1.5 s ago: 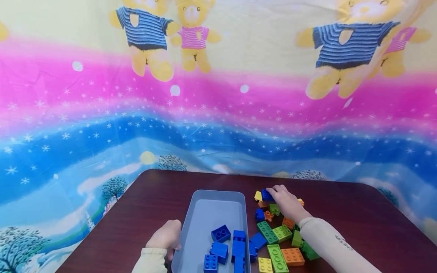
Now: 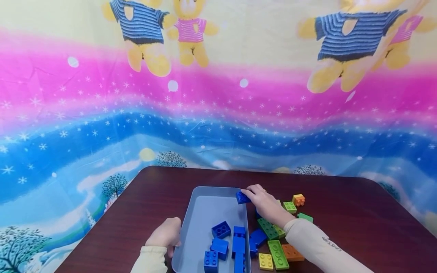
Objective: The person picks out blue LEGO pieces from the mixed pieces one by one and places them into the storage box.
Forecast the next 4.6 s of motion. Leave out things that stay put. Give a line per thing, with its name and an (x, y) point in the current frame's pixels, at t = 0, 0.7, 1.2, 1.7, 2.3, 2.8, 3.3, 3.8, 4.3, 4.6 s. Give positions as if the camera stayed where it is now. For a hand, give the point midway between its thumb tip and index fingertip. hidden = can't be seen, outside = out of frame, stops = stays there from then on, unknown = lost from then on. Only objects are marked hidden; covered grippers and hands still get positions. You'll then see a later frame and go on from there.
blue rectangular LEGO brick: (243, 197) (236, 205) (235, 210) (231, 217) (230, 221) (233, 217) stops
right hand: (249, 197) (242, 204) (240, 209) (235, 216) (235, 221) (239, 210) (251, 216) (257, 231) (261, 242) (259, 242)

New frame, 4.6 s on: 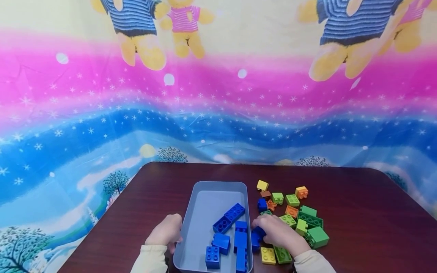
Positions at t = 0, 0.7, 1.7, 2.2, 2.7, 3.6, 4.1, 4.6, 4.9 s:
blue rectangular LEGO brick: (259, 232) (261, 225) (261, 214) (257, 208) (241, 201) (236, 199) (234, 201) (226, 202) (224, 205)
right hand: (260, 237) (262, 229) (262, 215) (257, 210) (243, 203) (237, 201) (235, 202) (227, 204) (224, 206)

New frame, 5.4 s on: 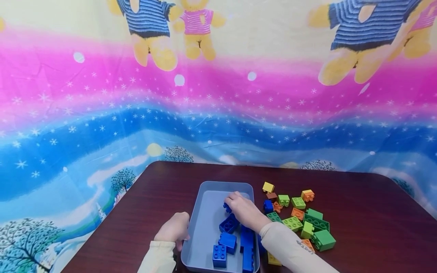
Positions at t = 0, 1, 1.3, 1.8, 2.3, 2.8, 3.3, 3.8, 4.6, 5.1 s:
right hand: (229, 207) (232, 210) (233, 211) (237, 212) (236, 212) (238, 208) (242, 208) (245, 206) (250, 205) (252, 204)

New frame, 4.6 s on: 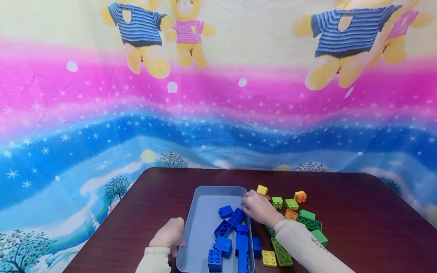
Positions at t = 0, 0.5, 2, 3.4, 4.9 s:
right hand: (244, 207) (246, 207) (255, 207) (263, 207) (263, 210)

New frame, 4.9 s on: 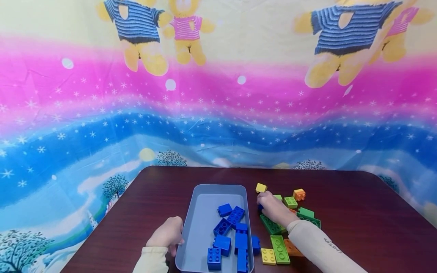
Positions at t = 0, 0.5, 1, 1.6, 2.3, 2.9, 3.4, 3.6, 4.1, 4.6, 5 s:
small blue LEGO brick: (260, 207) (261, 208) (261, 206) (252, 203) (241, 200) (233, 204) (224, 208) (220, 210) (214, 213) stops
right hand: (262, 209) (264, 205) (262, 205) (257, 200) (243, 204) (235, 208) (226, 212) (222, 214) (213, 217) (211, 219) (211, 221)

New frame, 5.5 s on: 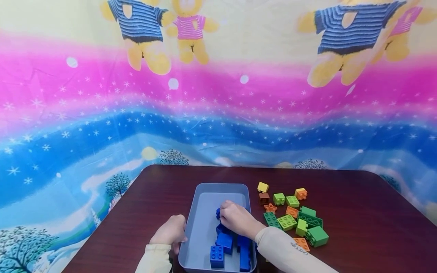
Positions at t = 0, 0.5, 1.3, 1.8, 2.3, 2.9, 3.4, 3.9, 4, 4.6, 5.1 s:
right hand: (222, 220) (230, 213) (239, 215) (243, 219) (245, 222) (249, 224) (252, 227) (253, 228) (253, 229) (255, 232) (256, 237)

